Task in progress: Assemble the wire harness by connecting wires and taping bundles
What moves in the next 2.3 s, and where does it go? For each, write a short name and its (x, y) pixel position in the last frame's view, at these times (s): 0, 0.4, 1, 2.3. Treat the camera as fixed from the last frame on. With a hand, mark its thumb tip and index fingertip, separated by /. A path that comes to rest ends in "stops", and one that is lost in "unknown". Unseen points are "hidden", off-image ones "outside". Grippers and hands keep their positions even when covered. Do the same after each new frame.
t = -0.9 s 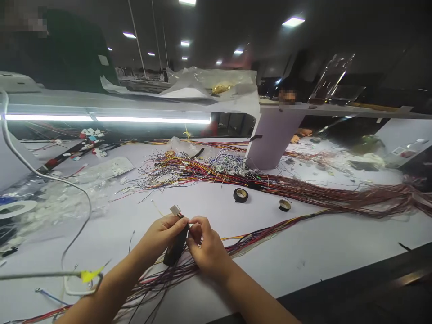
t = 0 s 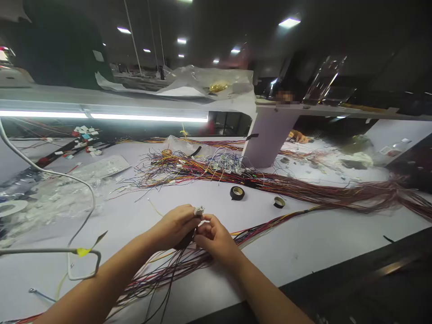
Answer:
large black tape roll: (185, 239) (184, 248) (190, 239) (206, 227)
multicolored wire harness: (188, 263) (171, 274) (190, 266) (201, 263)
left hand: (200, 220)/(200, 229) (193, 213)/(191, 221) (206, 222)/(205, 232) (194, 234)/(193, 231)
right hand: (195, 237)/(198, 221) (194, 243)/(195, 225) (200, 234)/(201, 221) (211, 229)/(206, 216)

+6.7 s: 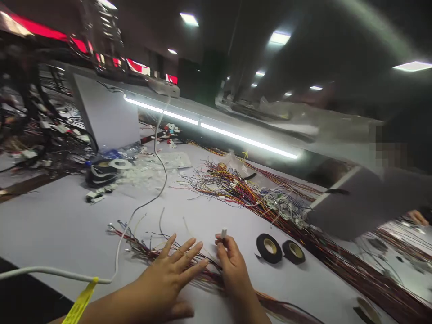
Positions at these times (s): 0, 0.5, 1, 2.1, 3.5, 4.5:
multicolored wire harness: (208, 277) (194, 247) (190, 246) (230, 286) (218, 271) (185, 256)
left hand: (190, 313)/(208, 263) (173, 247)/(183, 221) (146, 193)/(152, 187) (218, 252)/(217, 272) (211, 225)/(213, 234) (180, 192)/(181, 192)

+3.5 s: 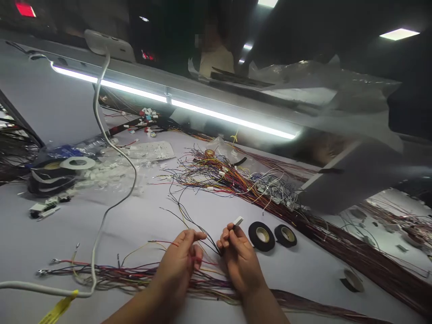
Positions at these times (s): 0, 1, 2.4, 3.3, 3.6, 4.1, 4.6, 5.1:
multicolored wire harness: (208, 283) (169, 267) (170, 272) (172, 271) (174, 270) (173, 270) (173, 270) (165, 272)
left hand: (198, 228)/(201, 238) (160, 192)/(162, 191) (166, 216)/(170, 219) (167, 216)/(170, 221) (160, 210)/(167, 214) (165, 214)/(170, 218) (167, 215)/(172, 219) (158, 209)/(158, 202)
right hand: (232, 231)/(230, 227) (175, 216)/(171, 218) (178, 222)/(176, 226) (179, 219)/(175, 219) (181, 220)/(179, 225) (175, 224)/(174, 229) (176, 224)/(175, 232) (170, 227)/(164, 222)

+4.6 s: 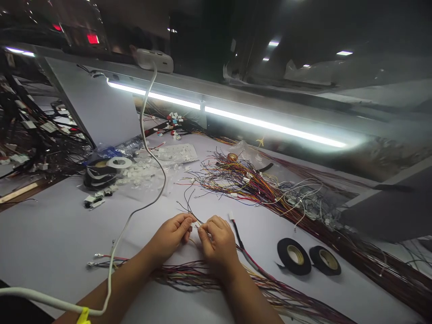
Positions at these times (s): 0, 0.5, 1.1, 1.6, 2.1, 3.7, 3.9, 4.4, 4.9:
large black tape roll: (294, 256) (294, 256) (294, 256) (292, 252) (210, 218) (267, 225) stops
multicolored wire harness: (199, 276) (192, 277) (256, 282) (244, 282) (227, 288) (223, 269) (226, 280) (241, 278) (241, 283)
left hand: (193, 218)/(197, 222) (186, 212)/(185, 204) (194, 221)/(196, 216) (192, 213)/(192, 214) (196, 231)/(196, 222) (140, 218)/(148, 211) (200, 304)/(209, 287) (178, 262)/(172, 262) (171, 246)/(172, 250)
right hand: (202, 229)/(201, 236) (196, 231)/(191, 225) (196, 231)/(192, 221) (313, 277)/(292, 258) (214, 230)/(207, 223) (248, 286)/(237, 274) (243, 309)/(232, 297) outside/(251, 321) outside

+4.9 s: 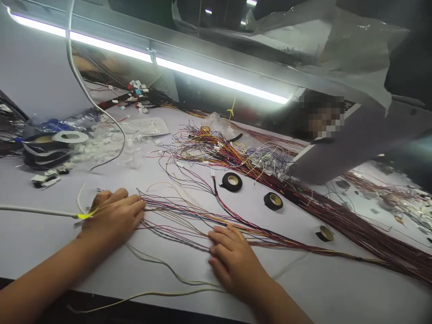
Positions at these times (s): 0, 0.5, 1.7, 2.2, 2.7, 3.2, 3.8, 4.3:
multicolored wire harness: (206, 225) (192, 216) (206, 220) (201, 230) (197, 232) (193, 235) (204, 243) (216, 239)
left hand: (142, 209)/(144, 213) (100, 203)/(110, 201) (95, 229)/(93, 227) (178, 253)/(187, 226) (165, 226)/(161, 222) (90, 206)/(90, 197) (96, 298)/(113, 281) (137, 279)/(141, 276)
right hand: (213, 259)/(211, 253) (181, 257)/(174, 234) (228, 239)/(223, 233) (216, 238)/(211, 228) (214, 245)/(207, 234) (216, 248)/(210, 233) (226, 240)/(220, 229) (260, 239)/(258, 244)

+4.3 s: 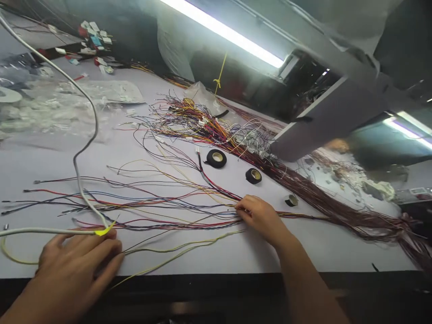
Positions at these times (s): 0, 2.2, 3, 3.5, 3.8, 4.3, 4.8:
multicolored wire harness: (199, 212) (170, 214) (207, 208) (183, 207) stops
left hand: (115, 258)/(120, 255) outside unknown
right hand: (240, 208)/(238, 213) (177, 186)/(172, 185) (201, 181)/(194, 182) (192, 192)/(188, 192) (188, 191)/(185, 194) (189, 194)/(187, 200) (188, 195)/(186, 201)

